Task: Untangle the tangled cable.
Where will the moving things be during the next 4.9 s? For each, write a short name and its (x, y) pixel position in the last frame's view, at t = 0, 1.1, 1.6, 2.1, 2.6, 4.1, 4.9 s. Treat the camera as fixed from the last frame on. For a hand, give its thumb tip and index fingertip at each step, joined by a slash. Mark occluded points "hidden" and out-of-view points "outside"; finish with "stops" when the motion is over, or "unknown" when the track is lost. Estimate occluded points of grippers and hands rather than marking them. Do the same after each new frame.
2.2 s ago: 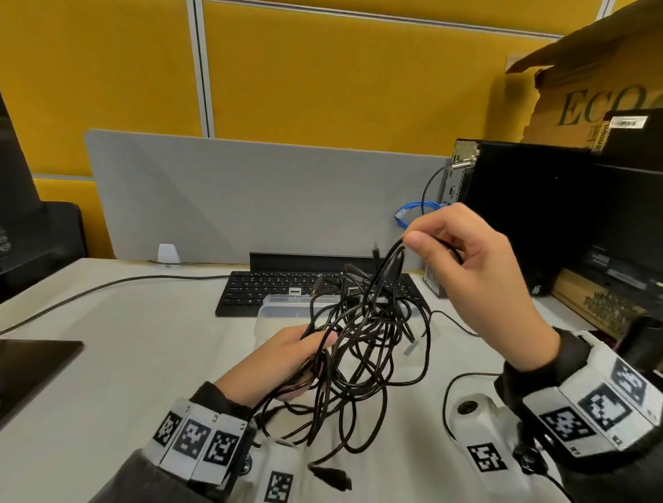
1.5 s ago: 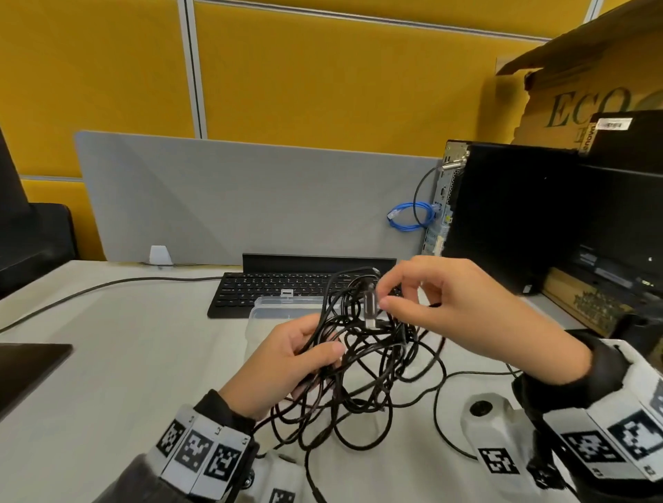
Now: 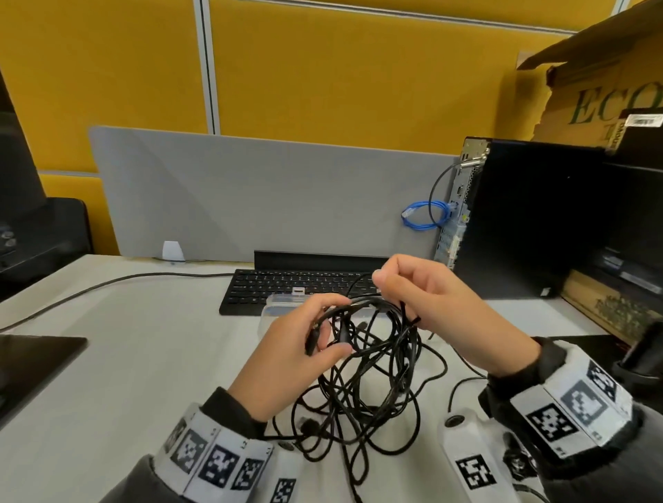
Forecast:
tangled bundle of black cables: (365, 368) (345, 357) (335, 344) (325, 349) (319, 352) (293, 343) (302, 341)
thin black cable: hidden hidden hidden (478, 399) (478, 392) (485, 391) (475, 327)
left hand: (355, 340)/(355, 296) (306, 298)/(310, 294) (275, 289)/(276, 293) (269, 283)/(272, 285) (258, 283)/(262, 289) (233, 271)/(235, 277) (243, 276)/(246, 280)
right hand: (372, 271)/(385, 295) (404, 248)/(402, 262) (506, 239)/(536, 271) (437, 289)/(442, 298) (379, 339)/(392, 352) (501, 474)/(461, 419) (467, 278)/(456, 273)

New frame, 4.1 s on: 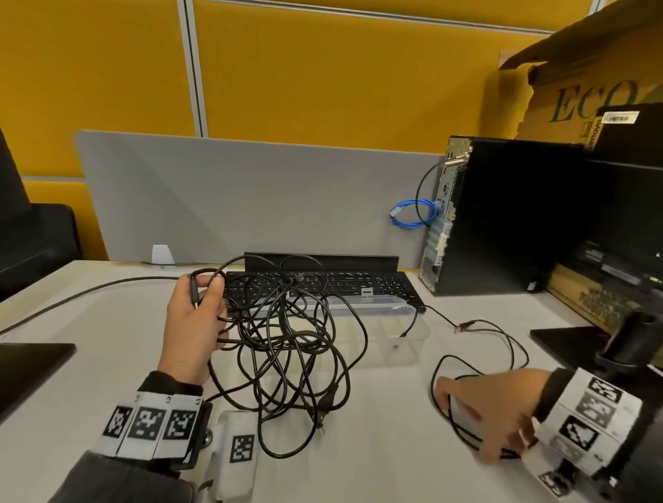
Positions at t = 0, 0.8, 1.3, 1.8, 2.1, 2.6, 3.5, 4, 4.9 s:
tangled bundle of black cables: (282, 342) (290, 340) (292, 341) (312, 343) (316, 339) (336, 362) (338, 365) (323, 351) (275, 317)
thin black cable: (471, 384) (461, 320) (461, 336) stops
left hand: (220, 273)/(222, 279) (230, 277)/(233, 281) (234, 273)/(237, 278) (262, 281)/(265, 283) (288, 293)/(272, 283) (309, 330)/(305, 327) (306, 311)/(312, 316) (279, 293)/(291, 291) (213, 263)/(231, 281)
right hand: (486, 463)/(448, 412) (454, 275)/(443, 270) (391, 259)/(373, 254) (330, 265)/(306, 284) (339, 263)/(327, 275) (417, 204)/(403, 220) (366, 252)/(341, 254) (356, 317)/(363, 324) (426, 250)/(423, 273)

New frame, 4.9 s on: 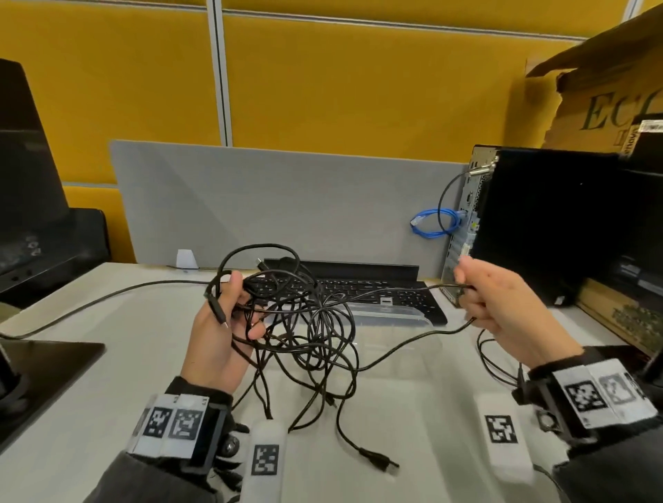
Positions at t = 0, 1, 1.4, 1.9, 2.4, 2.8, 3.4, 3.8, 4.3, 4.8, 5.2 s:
tangled bundle of black cables: (298, 327) (281, 318) (281, 323) (256, 294) (277, 312) (277, 314) (260, 305) (267, 310) (275, 304) (307, 312) (320, 335)
black USB cable: (445, 311) (452, 421) (452, 421) (519, 250) (433, 378) (385, 387) (526, 369) (445, 393) stops
left hand: (239, 271)/(256, 290) (195, 264)/(215, 293) (198, 265)/(219, 294) (155, 263)/(177, 286) (176, 258)/(199, 289) (175, 261)/(199, 290) (153, 261)/(179, 286) (161, 263)/(189, 289) (179, 266)/(186, 297) (250, 311)/(249, 300) (315, 256)/(318, 251)
right hand: (451, 262)/(449, 286) (447, 300)/(440, 298) (314, 359)/(317, 346) (559, 251)/(572, 263) (447, 298)/(451, 270) (342, 348)/(351, 380) (568, 278)/(552, 309) (361, 356)/(340, 340) (387, 318)/(389, 331) (418, 295)/(411, 296) (402, 283)/(395, 286)

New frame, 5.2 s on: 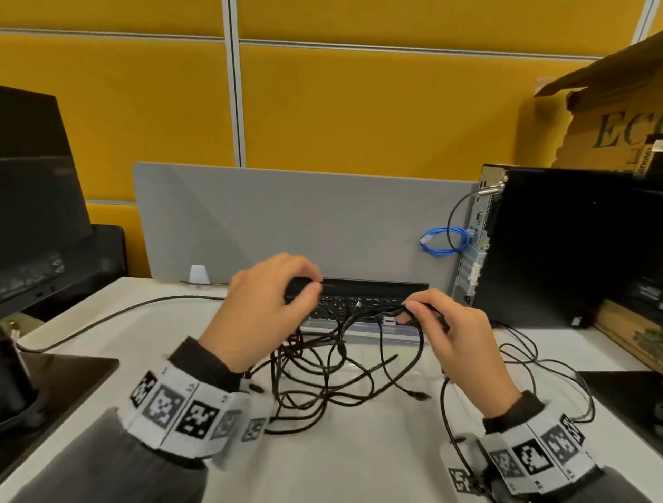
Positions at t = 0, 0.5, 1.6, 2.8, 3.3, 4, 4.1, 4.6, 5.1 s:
tangled bundle of black cables: (326, 358) (311, 373) (296, 373) (297, 387) (289, 390) (268, 379) (265, 379) (279, 383) (266, 371)
black USB cable: (446, 415) (446, 415) (446, 415) (446, 415) (354, 445) (486, 259) (470, 273) (418, 398) (463, 337)
left hand: (322, 280)/(325, 274) (305, 321)/(310, 326) (270, 305)/(284, 313) (296, 338)/(306, 324) (294, 324)/(307, 317) (240, 304)/(248, 307) (239, 302)/(249, 306) (236, 306)/(253, 313) (240, 302)/(247, 314)
right hand: (409, 306)/(402, 308) (391, 337)/(395, 336) (381, 338)/(396, 342) (342, 316)/(325, 268) (348, 268)/(374, 291) (530, 256)/(554, 259) (502, 311)/(513, 295) (369, 367)/(344, 344) (503, 243)/(497, 248)

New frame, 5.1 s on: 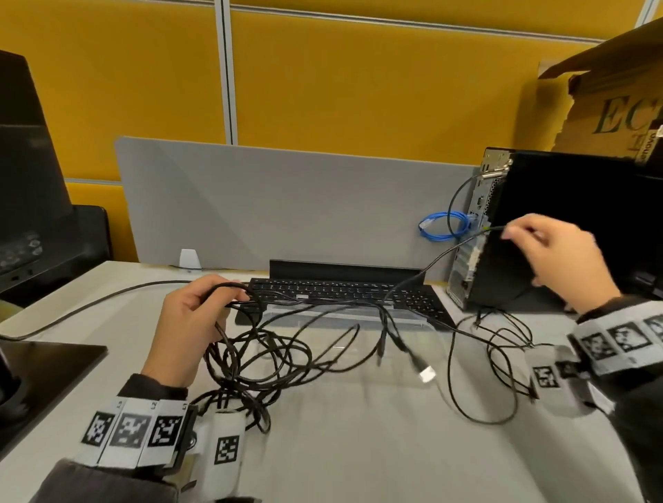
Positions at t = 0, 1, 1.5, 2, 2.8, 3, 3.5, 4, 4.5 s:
tangled bundle of black cables: (267, 358) (288, 375) (313, 380) (313, 376) (310, 381) (318, 385) (324, 385) (289, 367) (313, 357)
black USB cable: (466, 322) (517, 334) stops
long black cable: hidden (347, 329) (410, 255) (381, 266) (365, 296) (364, 295) (381, 295) (381, 276) (379, 293)
left hand: (239, 286)/(247, 299) (266, 321)/(285, 280) (302, 352)/(311, 342) (302, 328)/(308, 332) (290, 327)/(299, 328) (305, 343)/(330, 335) (321, 328)/(313, 336) (293, 289)/(276, 315) (362, 254)/(362, 270)
right hand: (510, 227)/(503, 232) (326, 283)/(331, 291) (445, 224)/(447, 236) (401, 265)/(405, 245) (381, 274)/(388, 284) (374, 277)/(372, 279) (392, 269)/(395, 275) (427, 251)/(432, 255) (355, 288)/(346, 273)

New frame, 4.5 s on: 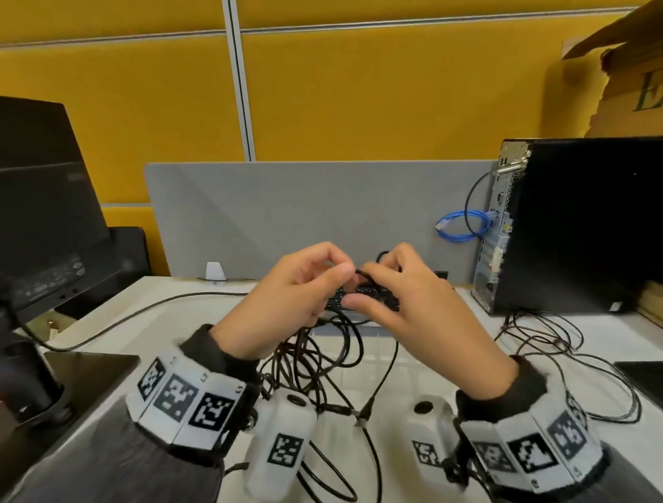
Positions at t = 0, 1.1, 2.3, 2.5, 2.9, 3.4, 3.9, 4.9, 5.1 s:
tangled bundle of black cables: (306, 368) (318, 376) (309, 410) (306, 404) (307, 406) (301, 402) (296, 393) (370, 362) (368, 363)
long black cable: (378, 301) (389, 299) (588, 241) (617, 258) (551, 421) (535, 385) (594, 416) stops
left hand: (352, 263)/(354, 280) (329, 302)/(338, 320) (345, 320)/(324, 351) (317, 307)/(285, 333) (310, 306)/(290, 336) (293, 303)/(279, 335) (281, 288)/(294, 313) (352, 386)/(350, 329) (335, 394)/(338, 352)
right hand: (344, 299)/(341, 283) (412, 271)/(428, 305) outside outside (535, 301)/(559, 251) (555, 394)/(534, 382) (342, 376)/(334, 329) (392, 340)/(389, 342) (419, 318)/(408, 345)

